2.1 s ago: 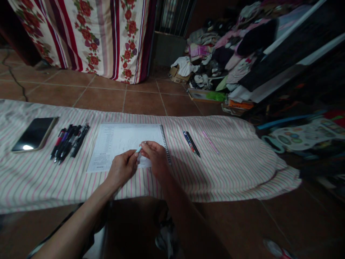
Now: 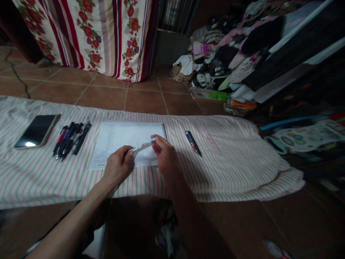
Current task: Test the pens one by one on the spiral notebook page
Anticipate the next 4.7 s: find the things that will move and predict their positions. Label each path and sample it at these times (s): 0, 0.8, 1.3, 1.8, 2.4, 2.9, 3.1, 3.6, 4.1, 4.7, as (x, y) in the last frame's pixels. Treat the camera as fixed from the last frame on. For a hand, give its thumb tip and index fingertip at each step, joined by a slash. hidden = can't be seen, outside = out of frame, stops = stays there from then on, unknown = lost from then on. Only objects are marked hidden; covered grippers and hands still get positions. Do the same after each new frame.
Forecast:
left hand: (132, 152)/(134, 151) (139, 154)/(136, 147) (135, 152)/(136, 151) (137, 153)/(138, 152) stops
right hand: (156, 138)/(154, 135) (149, 140)/(146, 138) (145, 141)/(145, 143) (147, 140)/(146, 142) (146, 141)/(145, 143) (146, 141)/(145, 145) (148, 141)/(145, 141) (148, 141)/(145, 140) (149, 141)/(146, 140) (151, 140)/(148, 138)

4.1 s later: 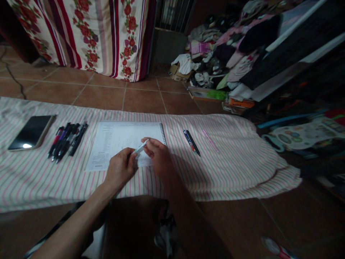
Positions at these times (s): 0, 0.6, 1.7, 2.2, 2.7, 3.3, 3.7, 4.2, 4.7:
left hand: (135, 154)/(136, 154) (135, 154)/(136, 153) (133, 154)/(133, 152) (130, 153)/(132, 152) stops
right hand: (146, 141)/(144, 140) (148, 139)/(146, 137) (153, 139)/(155, 137) (158, 147)/(157, 144) (167, 146)/(160, 141) (161, 146)/(158, 143) (158, 148)/(156, 146) (161, 144)/(159, 141) (162, 143)/(161, 138)

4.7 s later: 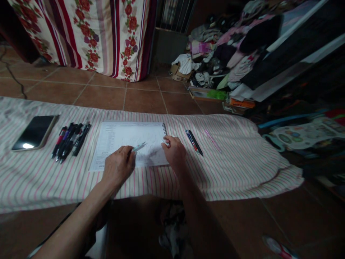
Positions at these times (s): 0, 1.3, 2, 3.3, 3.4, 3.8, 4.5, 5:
light blue-green pen: (136, 148) (137, 150) (136, 150) (126, 146) (127, 147) (127, 148) (126, 153) (124, 154)
thin white ink refill: (144, 144) (145, 147) (146, 146) (143, 144) (143, 143) (142, 145) (139, 148) (137, 150)
left hand: (133, 152)/(133, 150) (133, 153)/(133, 151) (132, 154)/(131, 152) (123, 151)/(126, 145) (123, 152)/(126, 145) (123, 154)/(129, 146) (131, 154)/(130, 151) (130, 154)/(132, 150)
right hand: (165, 143)/(164, 138) (148, 147)/(144, 146) (153, 145)/(147, 144) (160, 139)/(155, 138) (160, 139)/(155, 138) (159, 140)/(154, 139) (151, 143)/(145, 144) (150, 144)/(145, 144)

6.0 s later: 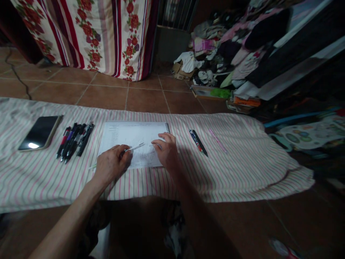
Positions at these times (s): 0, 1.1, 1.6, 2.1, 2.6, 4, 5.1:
light blue-green pen: (122, 153) (127, 150) (135, 150) (139, 150) (138, 148) (140, 152) (137, 142)
thin white ink refill: (134, 148) (138, 143) (146, 143) (159, 138) (166, 136) (156, 144) (157, 144)
left hand: (129, 151)/(129, 150) (132, 148)/(131, 147) (141, 148)/(141, 147) (142, 149)/(142, 147) (138, 150)/(140, 146) (143, 153)/(143, 150) (139, 145)/(141, 139)
right hand: (155, 144)/(152, 143) (156, 141)/(153, 135) (148, 144)/(147, 150) (166, 133)/(163, 138) (170, 134)/(168, 137) (160, 148)/(156, 145) (167, 142)/(163, 140)

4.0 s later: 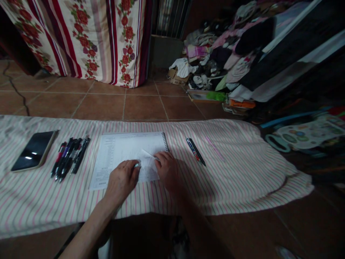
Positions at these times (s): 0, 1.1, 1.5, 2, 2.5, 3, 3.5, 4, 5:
light blue-green pen: (136, 165) (132, 156) (124, 158) (116, 154) (110, 158) (112, 163) (114, 164) (116, 160) (109, 162)
left hand: (138, 167)/(139, 163) (134, 160)/(136, 153) (131, 159)/(136, 155) (125, 154)/(127, 152) (123, 172)/(131, 164) (129, 171)/(137, 164) (134, 169)/(139, 163) (135, 166)/(139, 160) (129, 166)/(133, 161)
right hand: (156, 159)/(152, 157) (163, 154)/(159, 152) (162, 153)/(158, 151) (161, 153)/(157, 151) (159, 154)/(155, 152) (161, 154)/(158, 151) (164, 152)/(161, 148) (161, 154)/(158, 153) (154, 158)/(154, 159)

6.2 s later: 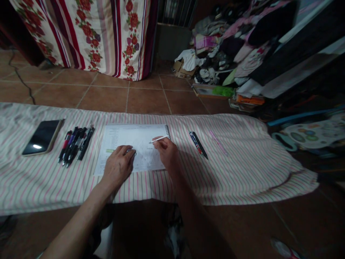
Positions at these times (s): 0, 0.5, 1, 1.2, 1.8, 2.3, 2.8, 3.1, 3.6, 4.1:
light blue-green pen: (112, 151) (112, 151) (112, 151) (112, 151) (112, 151) (112, 151) (132, 147) (133, 149) (139, 154) (147, 153)
thin white ink refill: (159, 140) (157, 141) (159, 140) (156, 141) (163, 136) (163, 142) (171, 138) (176, 137) (171, 141) (160, 145)
left hand: (134, 156)/(136, 151) (132, 156)/(137, 152) (133, 157)/(136, 151) (133, 157)/(136, 151) (133, 156)/(135, 151) (132, 155)/(135, 151) (128, 151)/(131, 147) (130, 153)/(132, 149) (141, 156)/(142, 153) (145, 157)/(146, 155)
right hand: (155, 142)/(154, 141) (153, 142)/(150, 142) (155, 141)/(152, 141) (153, 144)/(150, 143) (159, 139)/(160, 136) (159, 142)/(162, 134) (168, 139)/(165, 137) (180, 134)/(172, 137) (174, 136)/(166, 141) (163, 140)/(156, 144)

